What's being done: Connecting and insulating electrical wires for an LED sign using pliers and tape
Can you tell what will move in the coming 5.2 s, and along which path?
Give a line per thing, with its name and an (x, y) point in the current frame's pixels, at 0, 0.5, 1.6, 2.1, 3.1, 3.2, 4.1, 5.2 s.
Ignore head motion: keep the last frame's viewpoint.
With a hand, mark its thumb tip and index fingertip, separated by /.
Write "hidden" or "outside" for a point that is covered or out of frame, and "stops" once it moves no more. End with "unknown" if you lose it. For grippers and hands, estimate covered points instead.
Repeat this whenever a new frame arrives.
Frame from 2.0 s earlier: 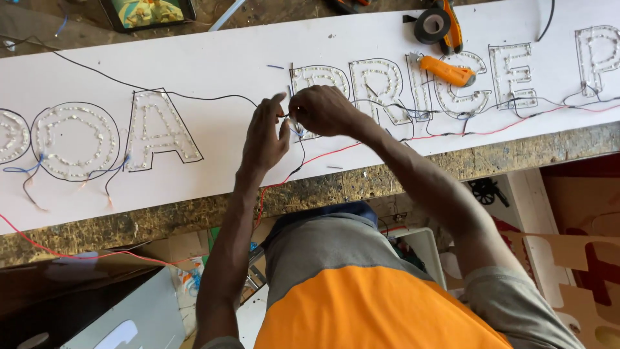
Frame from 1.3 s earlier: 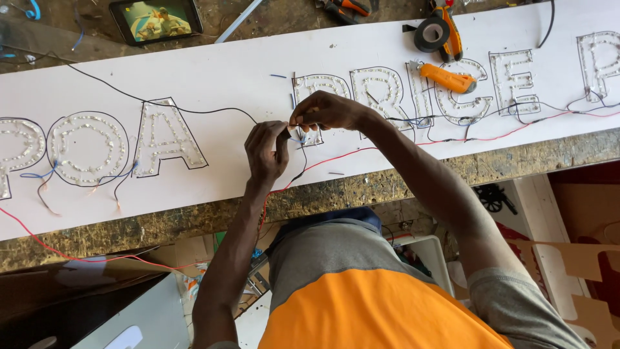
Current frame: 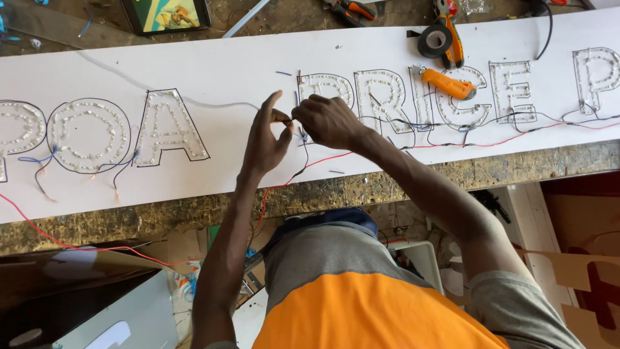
long black wire: (232, 104) (230, 103) (228, 113) (229, 102) (231, 106) (233, 105) (238, 117) (239, 136)
left hand: (288, 129)/(279, 93) (292, 132)/(301, 127) (289, 133)/(270, 94) (289, 130)/(298, 126) (294, 129)/(295, 122) (294, 128)/(296, 123) (293, 144)/(295, 143) (285, 150)/(290, 147)
right hand: (299, 118)/(304, 121) (302, 123)/(309, 136) (292, 126)/(301, 125) (309, 129)/(300, 137) (294, 113)/(297, 122) (293, 108)/(298, 118) (307, 142)/(303, 140) (390, 140)/(390, 140)

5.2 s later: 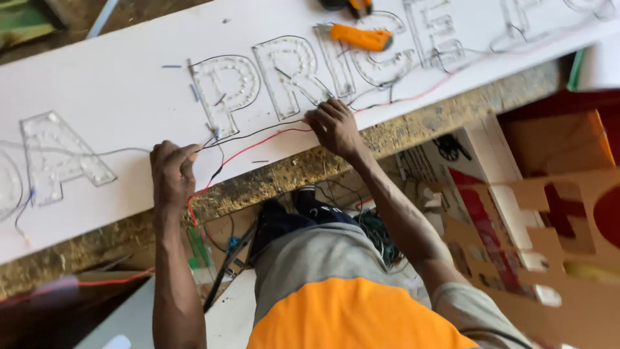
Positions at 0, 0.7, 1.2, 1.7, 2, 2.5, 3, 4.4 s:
black electrical tape roll: (333, 3) (333, 3) (333, 3) (333, 3) (333, 3) (333, 3) outside outside
orange utility knife: (359, 37) (359, 37) (359, 37) (359, 37) (359, 37) (385, 14) outside outside
large orange and black pliers: (360, 7) (360, 7) (360, 7) (360, 7) (360, 7) (360, 7) outside outside
long black wire: (140, 149) (133, 155) (121, 129) (140, 122) stops
left hand: (194, 154)/(201, 149) (203, 152)/(196, 151) (182, 132)/(177, 128) (311, 151)/(298, 108) (357, 71)/(347, 51) outside outside outside
right hand: (306, 118)/(307, 118) (293, 131)/(282, 134) (283, 140)/(277, 131) (367, 97)/(383, 80) (415, 85)/(422, 72) (384, 38)/(398, 11) (337, 10)/outside outside

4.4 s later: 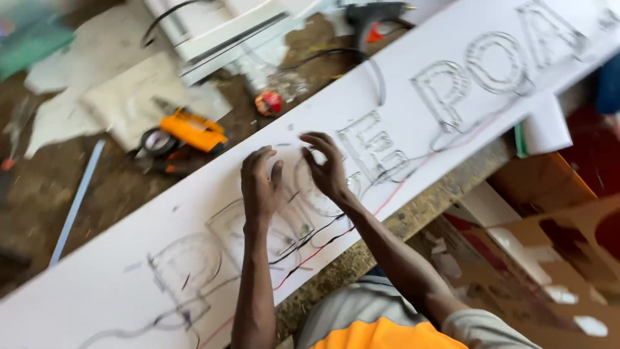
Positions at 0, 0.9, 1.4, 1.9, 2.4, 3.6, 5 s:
long white LED sign board: (320, 189) (370, 137) (401, 121) (409, 126) (432, 95) (459, 80) (434, 72)
left hand: (279, 161)/(275, 152) (397, 113)/(383, 90) (449, 197)/(433, 147) (470, 177)/(470, 145) (465, 170)/(475, 131) (496, 142)/(517, 103) (468, 154)/(486, 118)
right hand: (301, 149)/(298, 136) (509, 110)/(490, 106) (525, 106)/(532, 93) (579, 92)/(613, 75) (583, 90)/(594, 72) outside outside

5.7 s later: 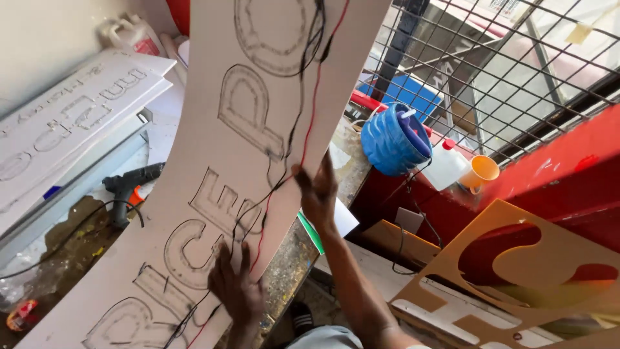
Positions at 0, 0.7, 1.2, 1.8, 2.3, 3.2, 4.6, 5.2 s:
long white LED sign board: (228, 189) (223, 188) (219, 205) outside stops
left hand: (266, 278)/(244, 243) (290, 212)/(268, 194) (269, 260)/(249, 240) (230, 273)/(219, 258) outside outside outside outside
right hand: (293, 166)/(316, 134) (283, 171)/(290, 160) (286, 180)/(295, 174) (217, 238)/(220, 220) outside outside outside outside

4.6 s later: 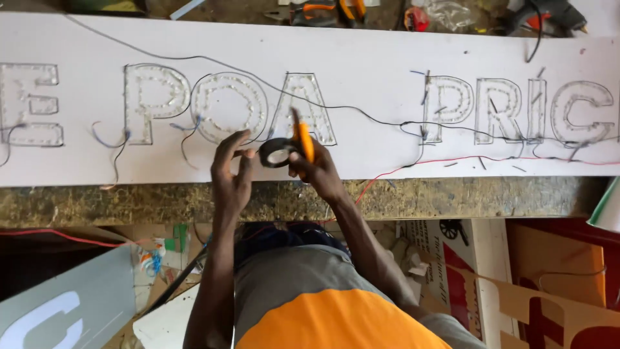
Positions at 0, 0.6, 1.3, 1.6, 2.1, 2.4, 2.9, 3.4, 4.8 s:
black electrical tape roll: (278, 153) (216, 143) (83, 47) (52, 37) (48, 42) stops
orange utility knife: (304, 139) (238, 140) (87, 67) (98, 51) (105, 59) stops
long red wire: (368, 186) (368, 186) (368, 186) (368, 186) (368, 186) (379, 188) (306, 193) (201, 153) (87, 152)
left hand: (250, 151)/(250, 133) (172, 145)/(190, 136) (30, 36)/(35, 31) outside (146, 74)/(160, 63) (268, 173)/(281, 164) (260, 200)/(267, 207) (153, 150)/(151, 155) (44, 214)/(58, 228)
right hand: (291, 154)/(288, 149) (216, 146)/(218, 137) (61, 75)/(66, 47) (94, 62)/(87, 31) (248, 128)/(251, 119) (344, 195)/(374, 190) (373, 169)/(374, 162) (233, 156)/(242, 131) (92, 142)/(98, 144)

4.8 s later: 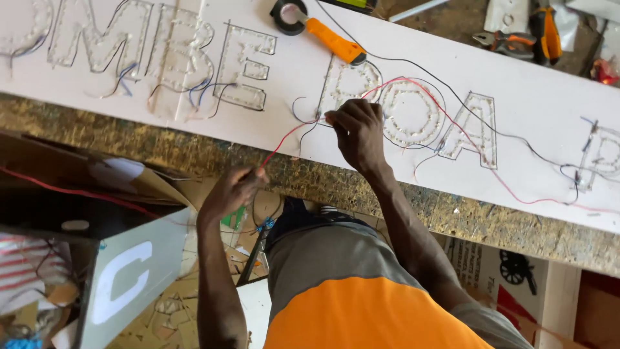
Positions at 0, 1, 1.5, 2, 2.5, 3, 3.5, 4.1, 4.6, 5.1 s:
long red wire: (305, 124) (253, 198) (247, 111) (247, 76) (228, 72) (264, 52) (247, 84) (239, 87) (202, 116) (57, 30)
left hand: (260, 172)/(262, 187) (171, 218)/(172, 209) (214, 28)/(195, 44) (260, 43)/(256, 49) (204, 29)/(206, 35) (222, 19)/outside (216, 76)/(236, 76) (199, 115)/(217, 117) (103, 152)/(114, 142) (15, 103)/(33, 104)
right hand: (326, 117)/(327, 120) (317, 175)/(318, 183) (298, 130)/(296, 132) (247, 77)/(233, 84) (256, 80)/(242, 89) (298, 78)/(288, 87) (252, 91)/(239, 92) (244, 106)/(238, 101) (216, 135)/(203, 129) (195, 110)/(181, 90)

